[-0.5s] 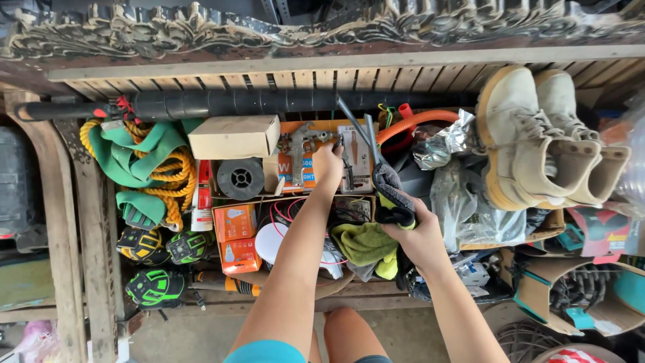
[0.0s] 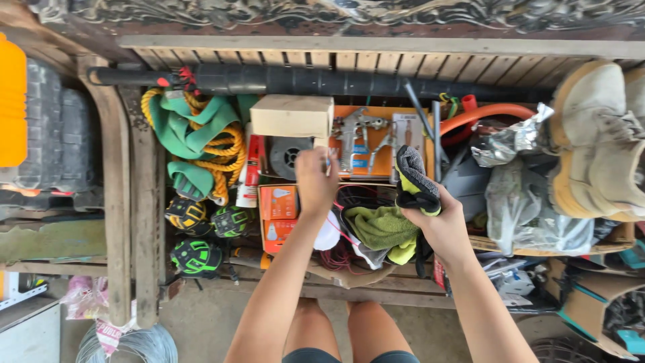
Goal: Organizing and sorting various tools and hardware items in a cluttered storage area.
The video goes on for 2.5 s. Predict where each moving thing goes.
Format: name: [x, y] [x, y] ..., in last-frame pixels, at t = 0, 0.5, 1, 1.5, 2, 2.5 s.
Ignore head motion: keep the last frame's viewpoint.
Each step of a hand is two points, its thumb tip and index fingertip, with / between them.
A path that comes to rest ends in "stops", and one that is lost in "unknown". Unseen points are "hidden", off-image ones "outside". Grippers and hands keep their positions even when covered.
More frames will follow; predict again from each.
gray wire spool: [290, 157] [303, 151] [309, 159] [302, 151] [306, 158] [297, 162]
gray and lime work glove: [415, 182] [334, 192] [338, 202] stops
left hand: [335, 159]/[330, 154] [303, 170]/[261, 128] [276, 149]/[275, 147] [266, 150]/[269, 147] [275, 157]/[275, 154] [275, 168]/[265, 162]
right hand: [403, 209]/[410, 184] [321, 216]/[331, 197] [322, 224]/[331, 207] stops

